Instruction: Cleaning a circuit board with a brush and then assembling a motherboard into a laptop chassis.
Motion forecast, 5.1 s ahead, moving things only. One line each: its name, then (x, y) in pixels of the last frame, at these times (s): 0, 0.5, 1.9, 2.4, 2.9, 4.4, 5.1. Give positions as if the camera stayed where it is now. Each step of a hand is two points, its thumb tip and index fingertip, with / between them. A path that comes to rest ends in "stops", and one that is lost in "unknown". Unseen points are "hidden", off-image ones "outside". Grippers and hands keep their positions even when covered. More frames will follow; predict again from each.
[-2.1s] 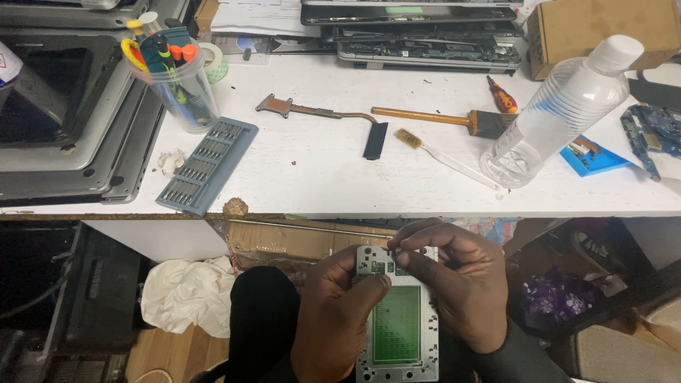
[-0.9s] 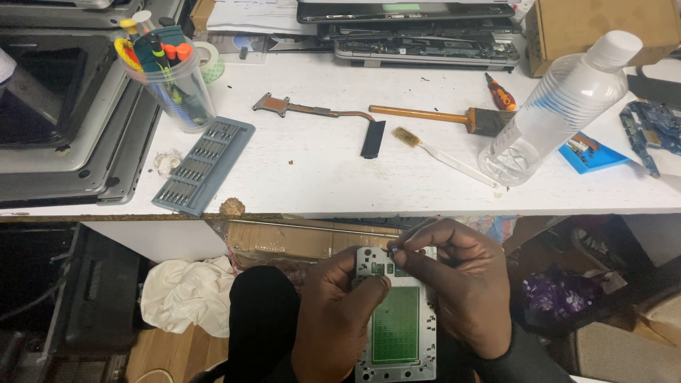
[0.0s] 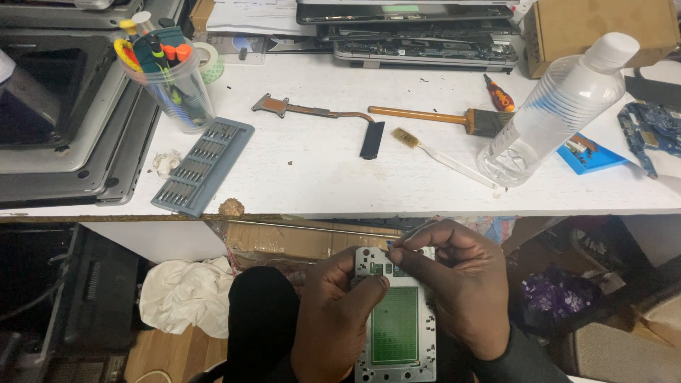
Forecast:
green touchpad board in metal frame: (395, 318) (393, 317) (393, 315) (389, 311) (387, 310) (386, 306) (390, 305)
left hand: (386, 275)/(384, 285) (383, 274)/(390, 274) (382, 275)/(380, 285) (378, 268)/(378, 281) (375, 265)/(388, 268) (349, 273)/(349, 246) (362, 246)/(387, 254)
right hand: (392, 257)/(407, 251) (393, 258)/(401, 249) (394, 260)/(400, 248) (404, 258)/(390, 257) (399, 261)/(388, 259) (402, 251)/(400, 230) (403, 245)/(405, 228)

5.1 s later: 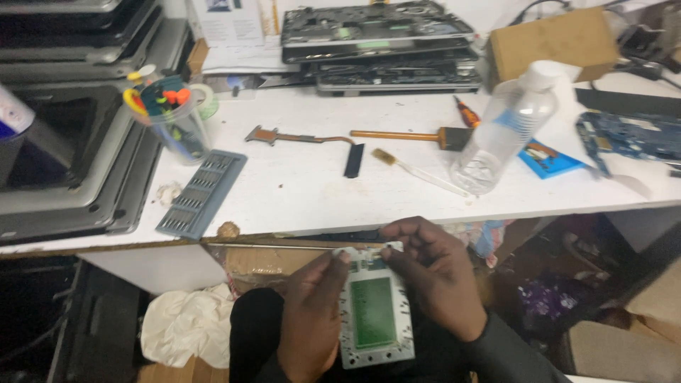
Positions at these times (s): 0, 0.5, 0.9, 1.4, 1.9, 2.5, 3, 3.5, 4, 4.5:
green touchpad board in metal frame: (373, 306) (384, 275) (372, 265) (389, 222) (449, 223) (454, 251) (433, 244) (332, 203) (289, 187) (285, 188)
left hand: (345, 255)/(368, 260) (354, 261)/(369, 258) (343, 246)/(337, 236) (368, 203)/(370, 196) (284, 198)/(296, 222) (274, 213)/(268, 231) (211, 235)/(203, 281) (192, 236)/(136, 214) (204, 231)/(133, 215) (204, 224)/(136, 211)
right hand: (382, 252)/(383, 236) (402, 288)/(395, 276) (406, 257)/(392, 230) (422, 232)/(420, 194) (468, 235)/(465, 211) (473, 263)/(462, 240) (450, 252)/(453, 226) (342, 219)/(338, 193) (295, 192)/(287, 174) (291, 193)/(286, 174)

